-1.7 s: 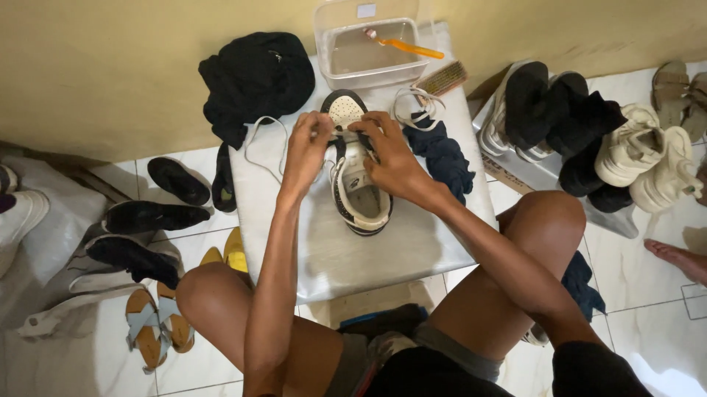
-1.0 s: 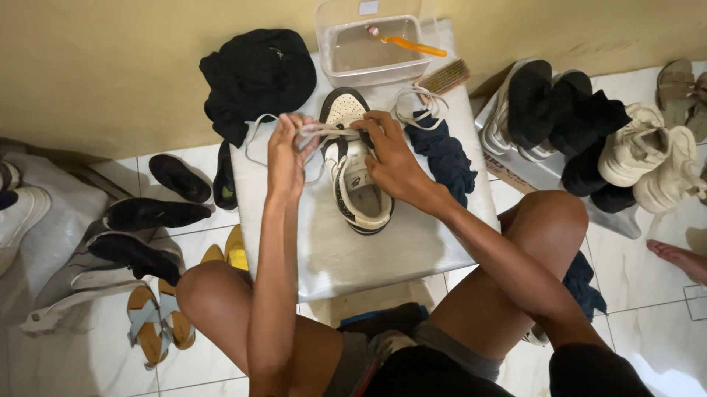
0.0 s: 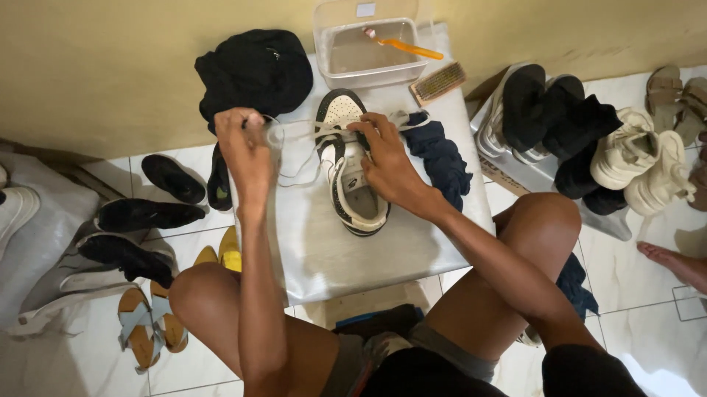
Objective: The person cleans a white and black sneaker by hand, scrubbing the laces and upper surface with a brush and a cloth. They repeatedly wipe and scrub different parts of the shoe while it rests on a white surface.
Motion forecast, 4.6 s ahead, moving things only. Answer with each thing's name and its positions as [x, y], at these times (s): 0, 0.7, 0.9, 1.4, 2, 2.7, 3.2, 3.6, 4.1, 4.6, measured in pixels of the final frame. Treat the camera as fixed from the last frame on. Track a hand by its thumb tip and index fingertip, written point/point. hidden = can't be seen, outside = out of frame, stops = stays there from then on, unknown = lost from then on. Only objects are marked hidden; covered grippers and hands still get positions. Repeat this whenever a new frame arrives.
white shoelace: [296, 135] [308, 132] [277, 135] [269, 142] [264, 140] [293, 141] [285, 136] [260, 150] [267, 146] [292, 139]
left hand: [255, 116]/[265, 128] [300, 126]/[305, 134] [216, 126]/[225, 130] [334, 133]/[338, 137] [188, 150]/[185, 140] [299, 132]/[305, 139] [286, 132]/[292, 137] [330, 135]/[329, 135] [324, 142]/[325, 145] [283, 131]/[289, 117]
right hand: [367, 163]/[348, 127] [365, 163]/[346, 127] [367, 162]/[347, 126] [365, 163]/[347, 127] [367, 163]/[349, 123] [364, 162]/[347, 126] [363, 157]/[347, 117] [364, 146]/[354, 117] [369, 149]/[355, 116] [363, 144]/[355, 123]

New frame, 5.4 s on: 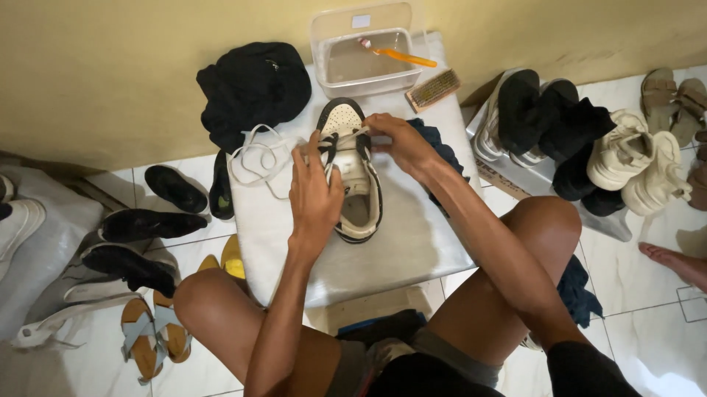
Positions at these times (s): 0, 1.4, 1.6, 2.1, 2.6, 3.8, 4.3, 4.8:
white shoelace: [271, 156] [279, 156] [279, 156] [276, 159] [281, 160] [347, 138] stops
right hand: [369, 120]/[363, 123] [383, 116]/[383, 105] [402, 108]/[397, 104] [350, 133]/[350, 136] [360, 123]/[366, 107] [438, 120]/[439, 100] [374, 131]/[370, 139] [380, 132]/[374, 124]

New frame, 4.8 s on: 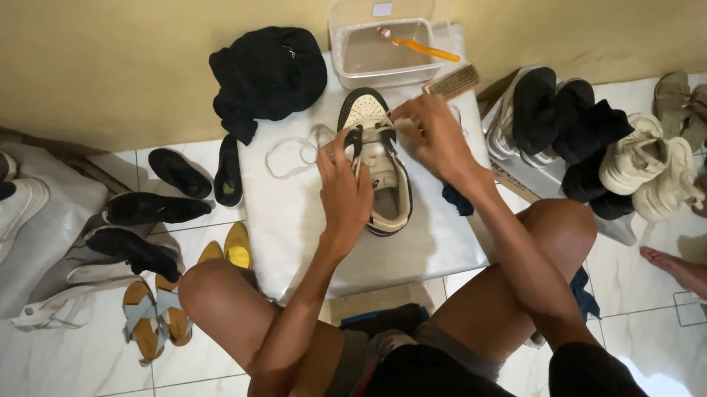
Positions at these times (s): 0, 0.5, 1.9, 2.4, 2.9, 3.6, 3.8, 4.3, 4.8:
white shoelace: [367, 131] [369, 137] [369, 135] [386, 128] [403, 123] [381, 121] [413, 113] [400, 132] [426, 110]
left hand: [361, 164]/[348, 128] [357, 162]/[357, 137] [366, 171]/[351, 125] [349, 168]/[348, 130] [353, 171]/[359, 137] [386, 178]/[370, 146] [380, 179]/[368, 146] [386, 179]/[370, 153] [384, 176]/[369, 148]
right hand: [401, 128]/[395, 120] [399, 121]/[394, 132] [393, 133]/[381, 128] [399, 127]/[395, 130] [412, 108]/[408, 103] [394, 112]/[389, 116] [470, 71]/[452, 79] [401, 121]/[398, 93] [470, 63]/[450, 78]

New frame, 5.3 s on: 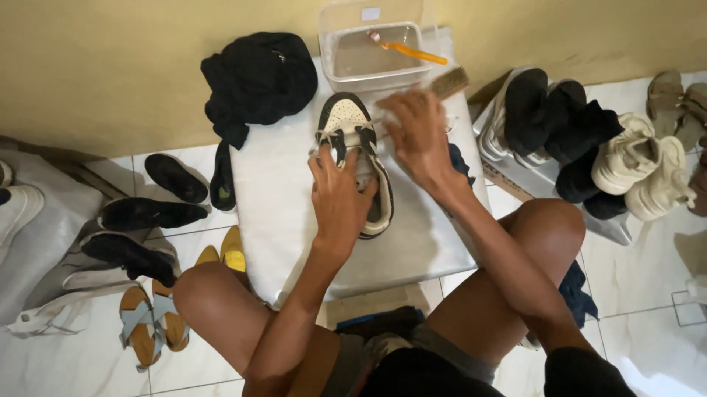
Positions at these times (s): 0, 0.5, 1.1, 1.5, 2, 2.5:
white shoelace: [384, 124] [417, 111] [430, 119] [422, 125] [434, 122] [413, 117]
right hand: [386, 122]/[379, 106] [467, 102]/[457, 82] [369, 130]/[368, 131] [470, 110]/[468, 106] [365, 131]/[362, 130] [387, 119]/[400, 119]

